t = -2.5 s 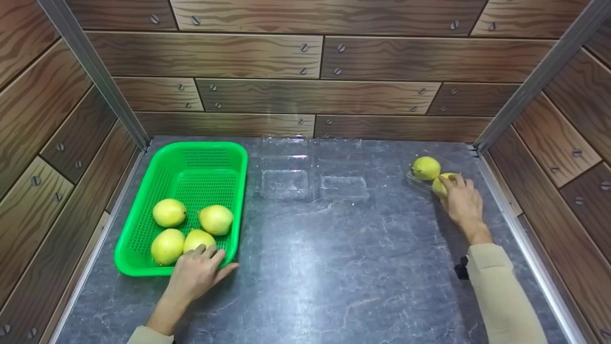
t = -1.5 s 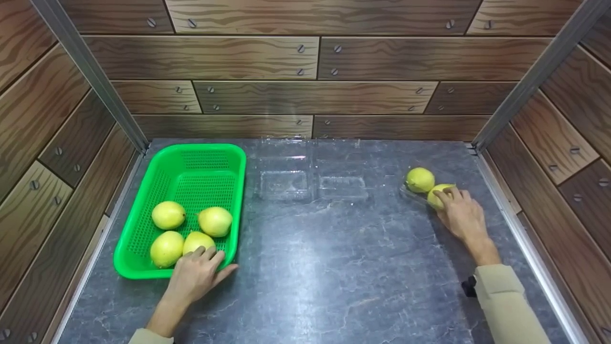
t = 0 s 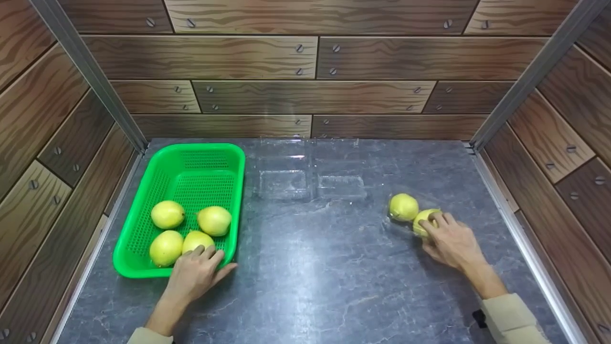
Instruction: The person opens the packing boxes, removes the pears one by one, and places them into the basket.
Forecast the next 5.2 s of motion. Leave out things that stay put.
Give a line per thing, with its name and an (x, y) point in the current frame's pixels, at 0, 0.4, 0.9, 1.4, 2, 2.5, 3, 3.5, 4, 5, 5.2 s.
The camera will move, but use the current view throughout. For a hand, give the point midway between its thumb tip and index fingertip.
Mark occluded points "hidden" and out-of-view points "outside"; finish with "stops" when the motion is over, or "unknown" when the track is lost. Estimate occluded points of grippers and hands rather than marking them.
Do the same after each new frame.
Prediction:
clear plastic clamshell box: (413, 216) (405, 223) (388, 230) (366, 237) (343, 244) (327, 248) (316, 247) stops
yellow pear: (427, 223) (420, 228) (403, 234) (383, 240) (359, 247) (341, 251) (330, 252) (326, 253) stops
yellow pear: (403, 207) (395, 214) (378, 222) (355, 230) (329, 239) (312, 242) (304, 240) stops
left hand: (238, 265) (239, 265) (239, 265) (239, 265) (238, 266) (238, 266) (239, 265) (238, 264) (252, 257) (297, 274) (303, 274)
right hand: (428, 235) (421, 242) (405, 249) (385, 256) (359, 265) (341, 270) (327, 269) (320, 268) (336, 271) (360, 255) (360, 255)

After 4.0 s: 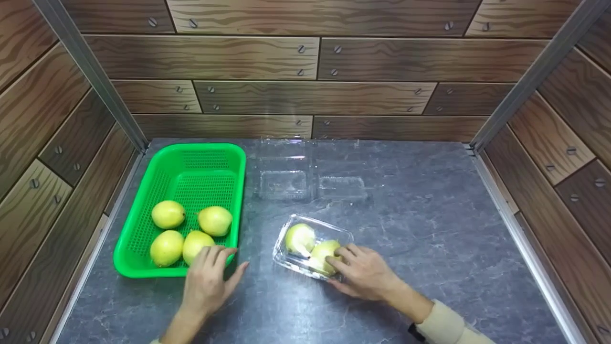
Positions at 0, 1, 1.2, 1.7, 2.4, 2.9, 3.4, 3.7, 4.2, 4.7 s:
left hand: (253, 258) (297, 274) (304, 275) (309, 275) (307, 273) (304, 266) stops
right hand: (336, 272) (360, 256) (360, 255) (361, 256) (354, 259) (347, 267) (344, 267) (342, 267) (337, 267) (339, 271)

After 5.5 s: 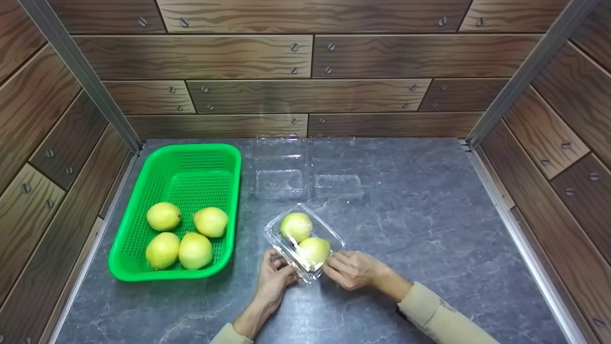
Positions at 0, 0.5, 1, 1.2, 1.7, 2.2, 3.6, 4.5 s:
clear plastic clamshell box: (305, 243) (305, 243) (307, 241) (305, 243) (307, 246) (310, 246) (311, 248) (314, 252)
yellow pear: (313, 253) (313, 253) (313, 254) (311, 256) (314, 260) (314, 261) (318, 263) (325, 267)
yellow pear: (296, 227) (296, 228) (296, 227) (295, 229) (294, 234) (294, 236) (295, 240) (296, 251)
left hand: (302, 262) (302, 262) (301, 264) (300, 263) (303, 268) (290, 262) (285, 248) (288, 264)

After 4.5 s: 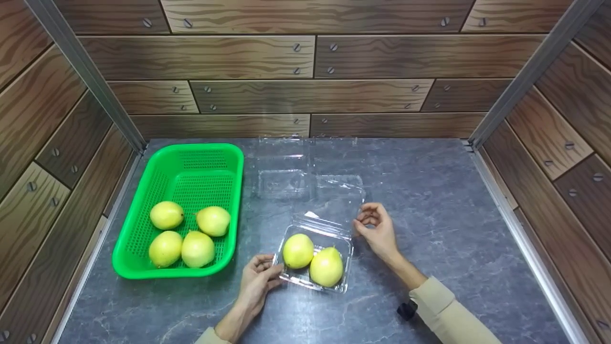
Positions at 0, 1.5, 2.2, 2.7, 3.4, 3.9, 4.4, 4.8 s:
yellow pear: (327, 267) (333, 275) (334, 281) (334, 277) stops
yellow pear: (298, 250) (301, 267) (301, 275) (302, 271) stops
right hand: (365, 219) (358, 219) (354, 224) (353, 224) (354, 225) (359, 242) (358, 253) (358, 253)

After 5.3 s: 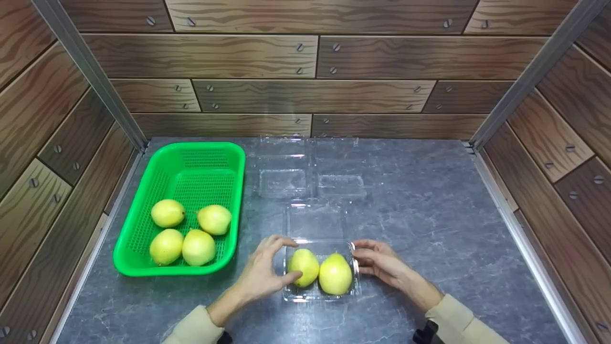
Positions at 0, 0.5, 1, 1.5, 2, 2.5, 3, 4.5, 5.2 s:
yellow pear: (335, 274) (335, 274) (335, 275) (336, 277) (337, 275) (337, 271) (328, 256) (223, 186) (200, 192)
left hand: (309, 262) (335, 276) (344, 283) (347, 284) (350, 283) (351, 281) (341, 266) (242, 192) (218, 195)

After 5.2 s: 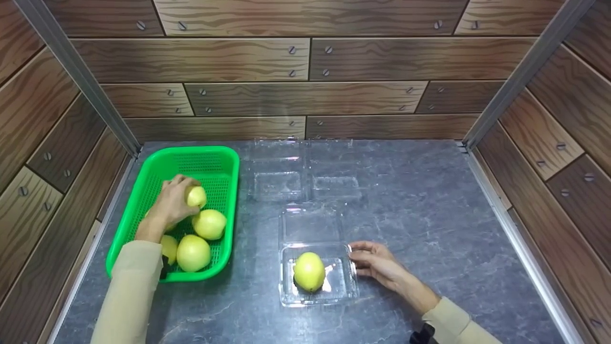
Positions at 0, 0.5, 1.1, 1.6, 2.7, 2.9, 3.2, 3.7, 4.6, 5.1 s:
left hand: (213, 199) (210, 206) (211, 207) (210, 199) (285, 216) (296, 227) (307, 245) (317, 269) (323, 283) (329, 285)

